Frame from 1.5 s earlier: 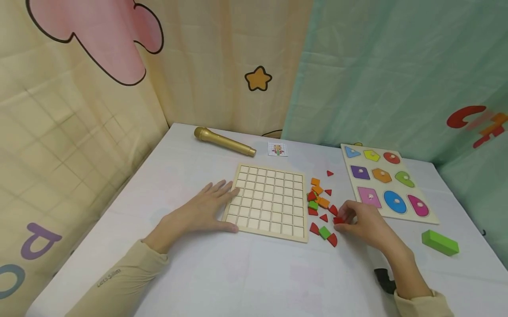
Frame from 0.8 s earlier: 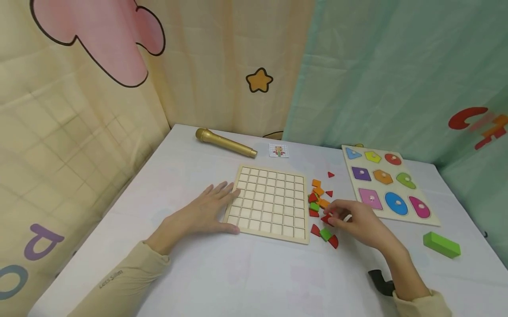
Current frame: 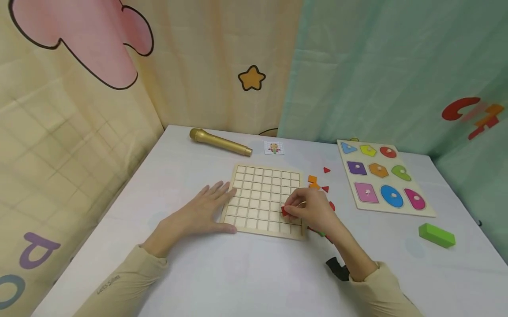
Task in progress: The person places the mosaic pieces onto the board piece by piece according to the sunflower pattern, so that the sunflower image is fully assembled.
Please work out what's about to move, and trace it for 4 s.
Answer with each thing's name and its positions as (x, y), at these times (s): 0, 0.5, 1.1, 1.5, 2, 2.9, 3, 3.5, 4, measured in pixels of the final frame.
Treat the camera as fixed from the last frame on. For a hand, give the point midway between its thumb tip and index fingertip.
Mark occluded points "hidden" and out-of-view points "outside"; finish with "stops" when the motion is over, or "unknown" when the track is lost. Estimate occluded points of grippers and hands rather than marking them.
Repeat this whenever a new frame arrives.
red quarter-circle tile: (285, 211) (274, 216) stops
red quarter-circle tile: (332, 206) (332, 206) (332, 206) (332, 206) (331, 208) (295, 204) (291, 205) (285, 207) (285, 209)
right hand: (284, 210) (274, 214) (292, 203) (327, 200) (329, 207) (294, 201) (290, 202) (285, 207) (310, 190)

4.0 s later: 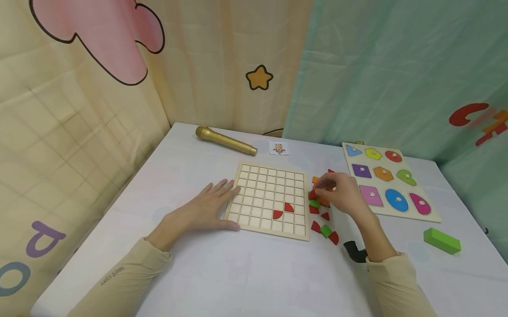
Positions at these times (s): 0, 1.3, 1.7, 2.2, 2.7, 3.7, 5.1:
red quarter-circle tile: (312, 195) (301, 194) (280, 204) stops
green square tile: hidden hidden hidden hidden (312, 196) (272, 200) (268, 204)
right hand: (314, 191) (301, 194) (278, 202) (293, 193) (311, 195) (271, 199) (276, 198)

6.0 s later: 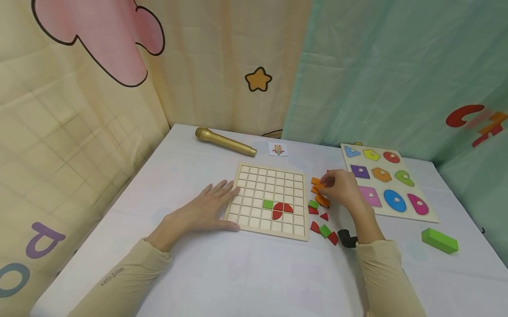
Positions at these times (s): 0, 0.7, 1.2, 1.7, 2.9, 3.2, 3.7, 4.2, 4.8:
orange square tile: (319, 188) (271, 194) stops
orange square tile: (314, 190) (314, 190) (314, 190) hidden (306, 184) (286, 187) (280, 189) stops
right hand: (318, 188) (269, 195) (267, 196) (283, 185) (305, 183) (289, 183) (277, 189) (321, 181) (327, 190)

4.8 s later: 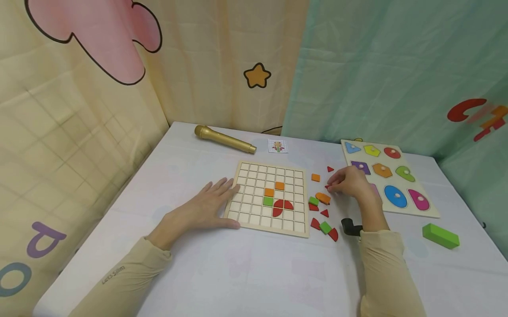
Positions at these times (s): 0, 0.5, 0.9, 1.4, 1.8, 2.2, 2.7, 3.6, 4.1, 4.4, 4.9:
small red triangle tile: (328, 187) (328, 186) (302, 185) (280, 191) stops
green square tile: (314, 201) (314, 201) (314, 201) hidden hidden hidden hidden (312, 199) (303, 194) (279, 199) (267, 209)
right hand: (327, 187) (325, 187) (302, 184) (278, 192) (278, 193) (278, 193) (279, 194) (311, 199) (303, 195) (280, 199) (267, 208)

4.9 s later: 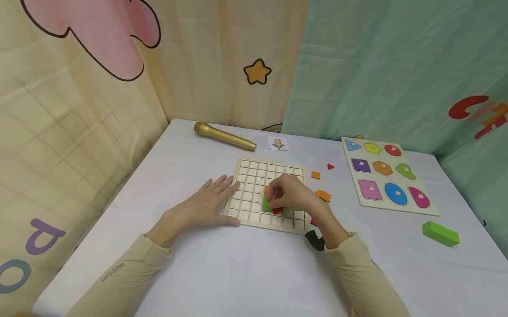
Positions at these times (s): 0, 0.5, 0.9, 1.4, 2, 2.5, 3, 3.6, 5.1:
green square tile: (325, 225) (325, 225) (325, 225) (325, 225) (324, 225) (286, 218) (266, 218) stops
red quarter-circle tile: (334, 231) (334, 231) (334, 231) (334, 231) (334, 231) (334, 231) (334, 231) hidden (317, 231)
right hand: (267, 206) (267, 207) (273, 199) (312, 208) (321, 230) (284, 223) (264, 224) (287, 218) (315, 234)

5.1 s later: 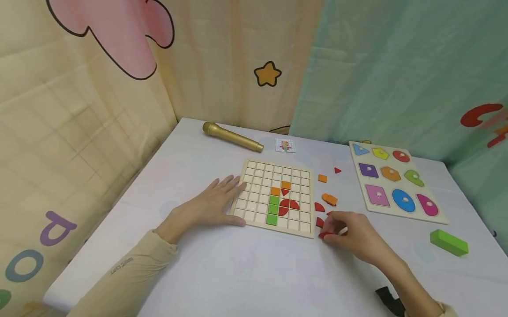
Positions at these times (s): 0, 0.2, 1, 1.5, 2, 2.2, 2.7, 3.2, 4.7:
red quarter-circle tile: (323, 234) (313, 226) (262, 205) stops
red quarter-circle tile: (319, 207) (319, 207) (319, 207) (319, 207) (319, 206) (318, 206) (318, 206) (318, 203) (264, 199)
right hand: (321, 236) (310, 227) (257, 204) (257, 207) (274, 202) (295, 199) (314, 208) (313, 202) (287, 198)

